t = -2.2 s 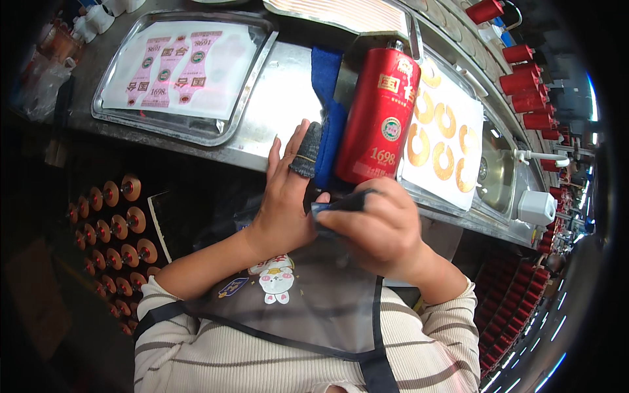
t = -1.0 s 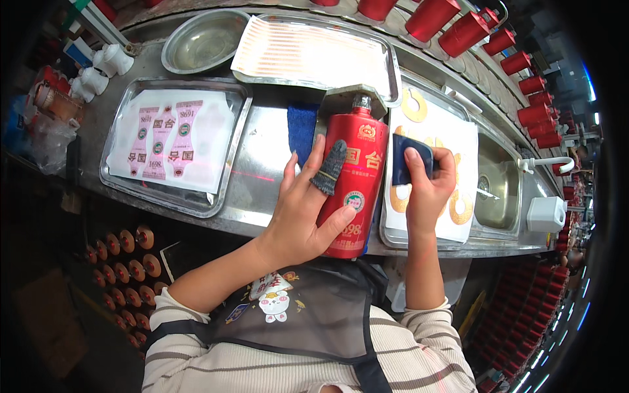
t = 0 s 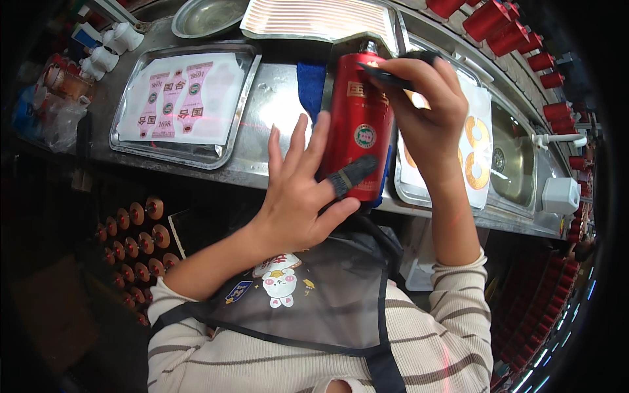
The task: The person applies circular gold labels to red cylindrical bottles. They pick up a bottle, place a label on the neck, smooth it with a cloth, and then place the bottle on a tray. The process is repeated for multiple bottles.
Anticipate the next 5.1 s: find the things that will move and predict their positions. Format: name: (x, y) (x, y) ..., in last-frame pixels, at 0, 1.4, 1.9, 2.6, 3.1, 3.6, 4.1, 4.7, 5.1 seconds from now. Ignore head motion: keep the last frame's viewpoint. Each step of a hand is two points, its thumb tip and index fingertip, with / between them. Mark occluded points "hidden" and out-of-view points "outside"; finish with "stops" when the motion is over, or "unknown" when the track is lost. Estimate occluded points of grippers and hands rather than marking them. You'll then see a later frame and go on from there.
dark blue scraper card: (391, 75) (425, 151) (437, 134) hidden hidden (403, 239) (398, 237) stops
thin gold label strip: hidden hidden (253, 25) (395, 182) (357, 194) (356, 192) (355, 191) stops
left hand: (351, 201)/(344, 174) (255, 23)/(232, 26) (252, 13)/(234, 13) (338, 167)/(338, 127) (314, 183)/(308, 166) (319, 181)/(313, 161) (319, 182)/(315, 153) (321, 182)/(316, 152) (316, 180)/(312, 150)
right hand: (386, 85)/(388, 74) (433, 128)/(427, 133) (438, 95)/(433, 109) (441, 193)/(442, 194) (395, 197)/(398, 203) (393, 194)/(395, 199) (388, 193)/(391, 198) (383, 192)/(387, 196) (381, 192)/(384, 195)

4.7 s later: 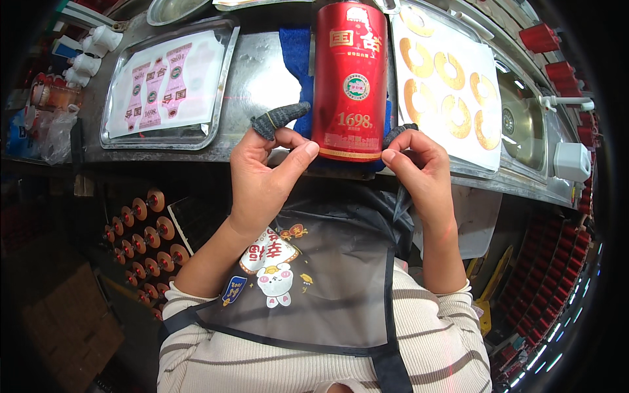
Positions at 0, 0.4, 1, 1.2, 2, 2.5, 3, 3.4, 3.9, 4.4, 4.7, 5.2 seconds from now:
thin gold label strip: (350, 155) (347, 155) (354, 157) (352, 158) (345, 158) (352, 158) (348, 158) (348, 160) (346, 163) (357, 167) (353, 167) (351, 165)
left hand: (312, 147)/(303, 115) (306, 145)/(299, 114) (335, 150)/(311, 93) (335, 151)/(310, 93) (345, 180)/(315, 102) (364, 164)/(325, 99) (355, 160)/(321, 99) (363, 166)/(323, 100) (359, 165)/(320, 101) (340, 164)/(312, 108) (336, 162)/(311, 109) (323, 150)/(309, 104)
right hand: (384, 153)/(389, 158) (382, 153)/(386, 157) (375, 148)/(384, 148) (371, 153)/(384, 146) (377, 152)/(390, 143) (387, 156)/(398, 144) (387, 156)/(398, 143) (380, 158)/(395, 145) (384, 155)/(393, 150) (387, 160)/(393, 159) (387, 162)/(394, 162) (385, 156)/(387, 154)

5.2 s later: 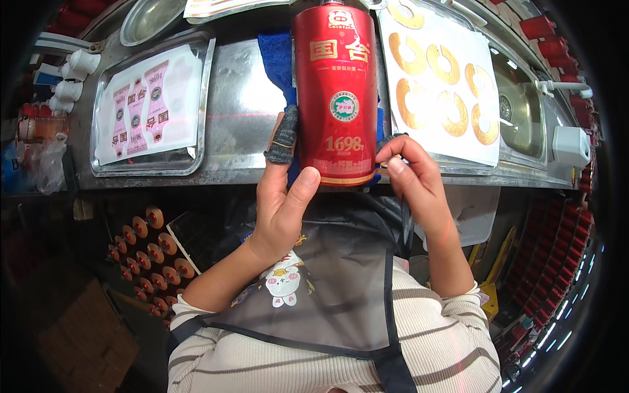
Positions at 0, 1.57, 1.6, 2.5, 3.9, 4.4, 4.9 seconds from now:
dark blue scraper card: (406, 218) (395, 230) (396, 227) (401, 225) hidden hidden hidden
thin gold label strip: (344, 181) (337, 179) (338, 178) (368, 177) hidden (347, 174) (350, 173)
left hand: (314, 170)/(296, 117) (348, 184)/(307, 120) (351, 184)/(309, 118) (326, 208)/(321, 177) (352, 187)/(349, 166) (313, 200)/(301, 169) (309, 200)/(311, 177)
right hand: (379, 168)/(382, 163) (371, 172)/(385, 156) (372, 172)/(387, 155) (384, 166)/(397, 148) (377, 168)/(380, 150) (390, 181)/(394, 179) (390, 175)/(395, 177)

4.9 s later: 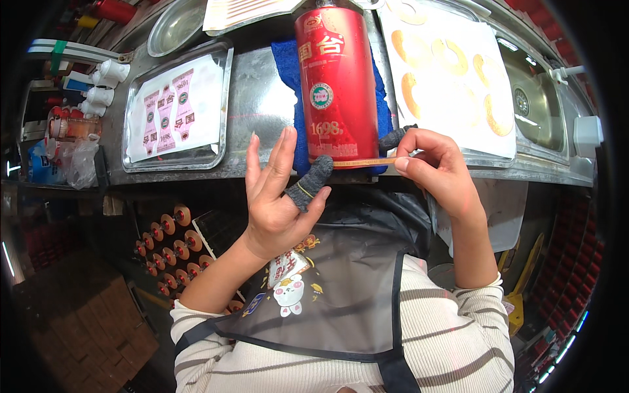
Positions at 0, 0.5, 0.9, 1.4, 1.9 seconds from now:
thin gold label strip: (358, 163) (378, 159) (355, 163) (360, 163) (351, 163)
left hand: (321, 191)/(321, 167) (336, 179)/(344, 164) (338, 170)/(327, 125) (326, 182)/(331, 155) (333, 171)/(323, 130)

